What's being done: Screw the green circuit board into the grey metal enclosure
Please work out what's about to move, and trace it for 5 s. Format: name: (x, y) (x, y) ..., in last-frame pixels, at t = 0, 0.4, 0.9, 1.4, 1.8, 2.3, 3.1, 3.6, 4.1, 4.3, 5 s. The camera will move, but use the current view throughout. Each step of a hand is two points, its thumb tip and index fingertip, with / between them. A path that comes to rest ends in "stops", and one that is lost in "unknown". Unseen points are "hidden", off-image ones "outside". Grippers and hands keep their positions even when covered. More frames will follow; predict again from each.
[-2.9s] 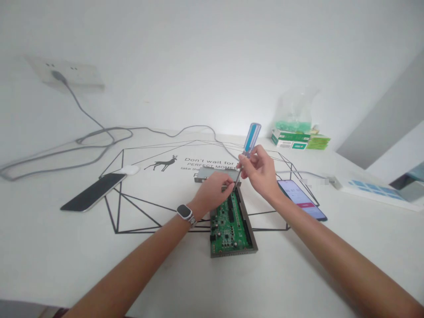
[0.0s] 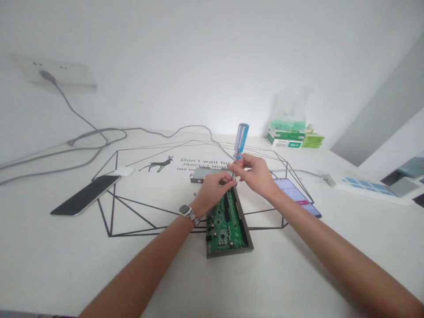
right hand: (228, 165)/(234, 169) (232, 166)/(229, 169) (229, 164)/(237, 170) (230, 165)/(233, 168) (234, 162)/(230, 157) (238, 162)/(235, 159) (234, 161)/(236, 159) (235, 158)/(251, 165) (234, 157)/(237, 157) (233, 157)/(241, 159) (233, 159)/(241, 159)

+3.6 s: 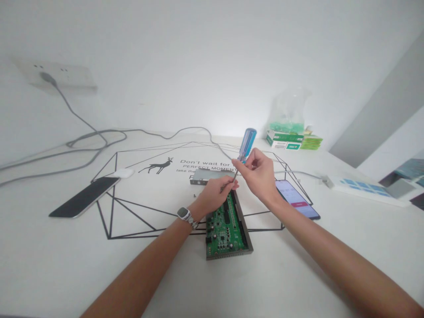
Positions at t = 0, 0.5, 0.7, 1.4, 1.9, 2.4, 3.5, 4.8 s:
blue-handled screwdriver: (241, 160) (235, 158) (236, 157) (238, 158) (238, 158) (249, 149) (264, 186) (253, 188)
grey metal enclosure with green circuit board: (225, 225) (225, 225) (225, 225) (225, 225) (225, 225) (226, 227) (220, 230) (215, 229)
small screw: (194, 196) (194, 196) (194, 196) (194, 196) hidden hidden hidden (200, 189)
left hand: (234, 183)/(238, 186) (231, 181)/(236, 185) (231, 181)/(235, 185) (231, 182)/(236, 186) (233, 185)/(235, 189) (222, 189)/(224, 192) (220, 203)/(221, 196) (199, 189)/(198, 190)
right hand: (235, 159)/(250, 167) (234, 159)/(236, 159) (233, 159)/(240, 161) (232, 161)/(240, 161) (232, 159)/(242, 160) (246, 146)/(256, 149) (265, 176)/(268, 183) (254, 182)/(255, 187)

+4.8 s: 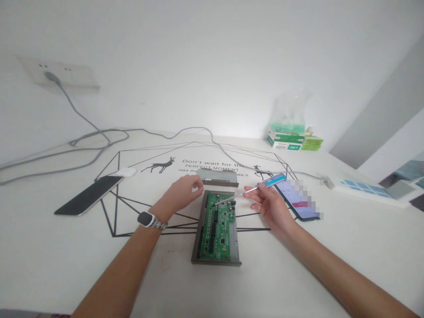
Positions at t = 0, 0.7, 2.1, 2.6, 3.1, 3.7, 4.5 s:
blue-handled screwdriver: (255, 188) (259, 186) (263, 184) (264, 183) (266, 184) (262, 181) (211, 149)
small screw: (202, 188) (213, 196) (219, 199) (218, 198) (219, 200) (217, 198) hidden
left hand: (201, 188)/(200, 190) (211, 196)/(210, 197) (218, 201)/(215, 202) (215, 200)/(214, 203) (214, 201)/(213, 205) (210, 200)/(209, 204) (211, 192)/(208, 194)
right hand: (255, 182)/(257, 187) (260, 179)/(262, 186) (267, 177)/(267, 184) (266, 178)/(269, 182) (266, 181)/(269, 183) (259, 177)/(264, 182) (205, 148)/(216, 149)

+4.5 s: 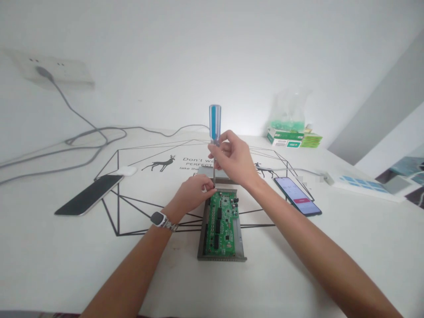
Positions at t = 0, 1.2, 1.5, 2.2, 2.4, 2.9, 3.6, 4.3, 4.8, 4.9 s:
blue-handled screwdriver: (215, 147) (220, 155) stops
left hand: (214, 189)/(210, 191) (217, 185)/(214, 190) (216, 185)/(214, 190) (216, 185)/(212, 191) (216, 184)/(214, 189) (220, 177)/(216, 180) (218, 179)/(221, 180) (218, 179)/(215, 180) stops
right hand: (209, 145)/(220, 146) (214, 155)/(225, 156) (212, 156)/(224, 157) (212, 157)/(224, 158) (211, 157)/(224, 157) (212, 156)/(226, 157) (212, 167)/(210, 169) (210, 165)/(214, 165) (212, 166)/(215, 169) (211, 165)/(217, 168)

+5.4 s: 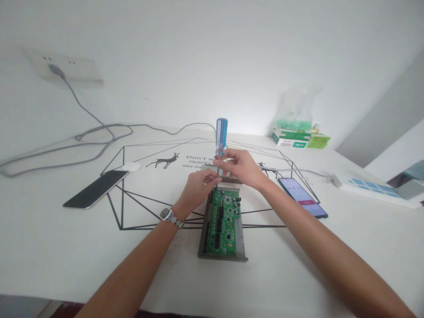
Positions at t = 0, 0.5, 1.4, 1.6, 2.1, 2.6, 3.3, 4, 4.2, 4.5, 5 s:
right hand: (212, 163)/(215, 163) (214, 164)/(219, 165) (215, 166)/(218, 171) (214, 165)/(221, 170) (214, 164)/(216, 166) (217, 158)/(214, 156) (214, 158)/(223, 155) (215, 156)/(224, 154) (217, 157)/(221, 153) (216, 159)/(225, 155) (217, 160)/(220, 155)

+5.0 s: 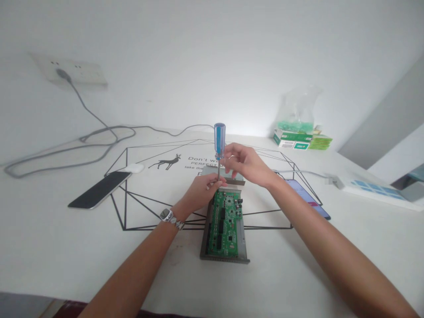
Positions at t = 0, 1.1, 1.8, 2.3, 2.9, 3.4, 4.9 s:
blue-handled screwdriver: (219, 157) (221, 157) (221, 157) (220, 155) (238, 153) (264, 186) (277, 181)
small screw: hidden hidden (203, 192) (205, 193) (207, 190) (222, 192) hidden
left hand: (223, 181)/(225, 185) (221, 181)/(226, 184) (198, 177)/(201, 178) (203, 193)/(202, 193) (204, 190)/(203, 192) (216, 193)/(220, 194) (219, 197)/(228, 196)
right hand: (219, 161)/(221, 156) (218, 163)/(226, 156) (216, 158)/(225, 160) (215, 155)/(223, 155) (234, 143)/(242, 149) (269, 175)/(271, 182) (278, 176)/(278, 179)

